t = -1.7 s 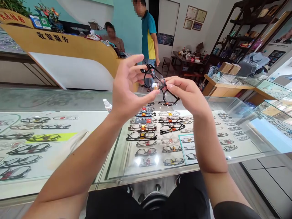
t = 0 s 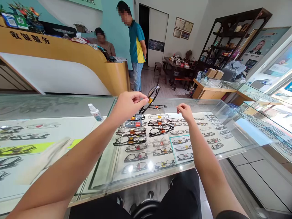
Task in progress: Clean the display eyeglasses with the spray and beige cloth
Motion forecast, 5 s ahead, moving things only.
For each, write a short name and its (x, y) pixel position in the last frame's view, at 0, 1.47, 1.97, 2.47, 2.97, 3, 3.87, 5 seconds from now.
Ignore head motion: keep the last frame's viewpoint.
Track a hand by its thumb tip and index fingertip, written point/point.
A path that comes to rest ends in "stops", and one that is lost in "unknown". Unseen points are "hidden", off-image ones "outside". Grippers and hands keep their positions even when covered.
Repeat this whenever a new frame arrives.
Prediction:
black round-frame eyeglasses with yellow tag: (150, 99) (159, 110) stops
black square-frame eyeglasses with red tag: (157, 107) (157, 107) (156, 106) (153, 98) (138, 114) (138, 115) (144, 124) (145, 124)
left hand: (148, 100)/(147, 102) (159, 111)/(156, 108) (158, 105)/(156, 102) (156, 99)/(153, 99) (140, 114)/(137, 115) (139, 115)/(137, 116) (142, 124)/(140, 125) (143, 125)/(141, 126)

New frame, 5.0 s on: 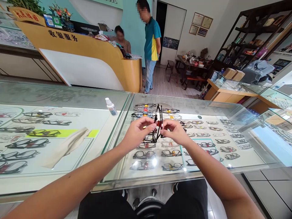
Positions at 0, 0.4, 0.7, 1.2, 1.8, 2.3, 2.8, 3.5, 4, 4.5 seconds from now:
black square-frame eyeglasses with red tag: (157, 123) (157, 122) (155, 119) (148, 116) (155, 123) (150, 119) (141, 108) (150, 115) (160, 122) (174, 113)
small white spray bottle: (111, 107) (111, 107) (111, 107) (111, 107) (111, 107) (111, 107) (111, 107) (111, 107) (111, 107) (117, 111)
left hand: (157, 125)/(154, 125) (158, 124)/(154, 124) (154, 120)/(152, 120) (146, 117)/(144, 120) (156, 124)/(154, 126) (153, 118)/(151, 119) (142, 108)/(142, 110) (152, 118)/(150, 118) (155, 124)/(151, 121) unknown
right hand: (157, 133)/(163, 132) (162, 129)/(166, 129) (168, 123)/(171, 124) (176, 119)/(177, 120) (156, 132)/(155, 125) (159, 129)/(157, 121) (161, 127)/(158, 119) (158, 131)/(156, 123) (154, 134)/(153, 127) (171, 117)/(166, 116)

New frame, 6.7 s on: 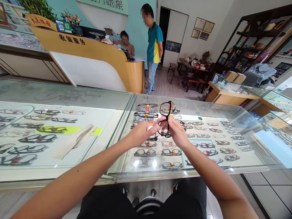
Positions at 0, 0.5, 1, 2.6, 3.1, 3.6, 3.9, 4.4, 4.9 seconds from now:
black square-frame eyeglasses with red tag: (166, 118) (167, 117) (169, 117) (173, 116) (176, 114) (178, 112) (172, 118) (182, 110) (180, 114)
small white spray bottle: (150, 128) (134, 108) (117, 104) stops
beige cleaning cloth: (75, 141) (75, 141) (75, 141) hidden (134, 125) (156, 118) (156, 122) (167, 123) (162, 124)
left hand: (160, 127)/(147, 135) (141, 106)/(139, 112) (123, 107)/(119, 104) unknown
right hand: (167, 120)/(157, 122) (170, 118)/(161, 120) (172, 116)/(163, 119) (176, 115)/(166, 117) (178, 112)/(169, 114) (181, 112)/(170, 116) (177, 118)/(165, 123) (185, 110)/(176, 113) (184, 113)/(173, 118)

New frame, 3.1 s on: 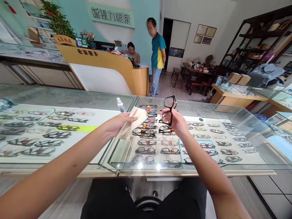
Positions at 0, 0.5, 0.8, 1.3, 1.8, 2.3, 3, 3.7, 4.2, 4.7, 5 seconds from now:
black square-frame eyeglasses with red tag: (169, 111) (170, 109) (164, 114) (175, 108) (172, 111) (166, 114) (158, 119) stops
beige cleaning cloth: (133, 120) (153, 115) (153, 118) (160, 119) (156, 119) (150, 112) (149, 110) (149, 114) (148, 114) (149, 114) (148, 110)
left hand: (139, 120)/(138, 117) (150, 107)/(160, 109) (152, 111)/(159, 114) (159, 121)/(160, 120) (156, 113)/(158, 115) (152, 108)/(148, 109) (155, 112)/(153, 113) (156, 114)/(148, 118) (158, 115)/(155, 119) (157, 117)/(155, 118) (155, 114)/(147, 109)
right hand: (171, 109)/(163, 111) (173, 109)/(164, 112) (168, 113)/(159, 118) (177, 108)/(169, 110) (175, 109)/(166, 114) (168, 113)/(160, 118) (160, 120)/(151, 124) (158, 122)/(150, 128) stops

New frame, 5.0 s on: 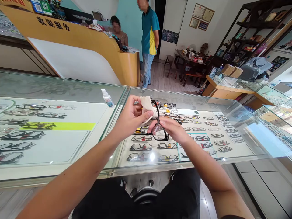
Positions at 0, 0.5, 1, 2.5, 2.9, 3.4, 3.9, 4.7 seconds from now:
black square-frame eyeglasses with red tag: (158, 120) (158, 120) (158, 121) (157, 121) (157, 122) (156, 123) (159, 121) (161, 69)
beige cleaning cloth: (147, 108) (151, 108) (152, 111) (151, 111) (151, 111) (149, 116) (148, 116) (138, 58)
left hand: (155, 112)/(143, 105) (152, 110)/(148, 107) (156, 112)/(151, 110) (152, 109)/(148, 98) (153, 109)/(153, 101) (155, 109)/(151, 113) (159, 117)/(155, 114) (163, 62)/(151, 58)
right hand: (159, 121)/(150, 130) (160, 121)/(150, 129) (158, 122)/(150, 130) (156, 124)/(150, 133) (156, 124)/(149, 132) (156, 126)/(149, 135) (159, 123)/(151, 132) (161, 69)/(152, 93)

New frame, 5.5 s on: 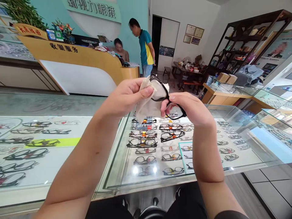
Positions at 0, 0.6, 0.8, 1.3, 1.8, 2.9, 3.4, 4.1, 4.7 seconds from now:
black square-frame eyeglasses with red tag: (167, 97) (166, 97) (166, 98) (162, 97) (164, 94) (172, 80) (173, 80) stops
beige cleaning cloth: (149, 99) (152, 92) (150, 95) (147, 94) (151, 88) (158, 105) (159, 107) (160, 106) (160, 105)
left hand: (157, 89)/(154, 95) (169, 95)/(160, 90) (163, 100)/(159, 93) (152, 76)/(150, 90) (165, 88)/(161, 87) (166, 84)/(169, 95) (171, 94)/(165, 105) (175, 101)/(170, 100) (174, 99)/(167, 97)
right hand: (168, 98)/(163, 114) (167, 96)/(163, 113) (168, 98)/(164, 116) (161, 97)/(159, 116) (164, 93)/(160, 110) (176, 79)/(164, 87) (178, 78)/(166, 86) (176, 78)/(163, 85) (178, 80)/(165, 85)

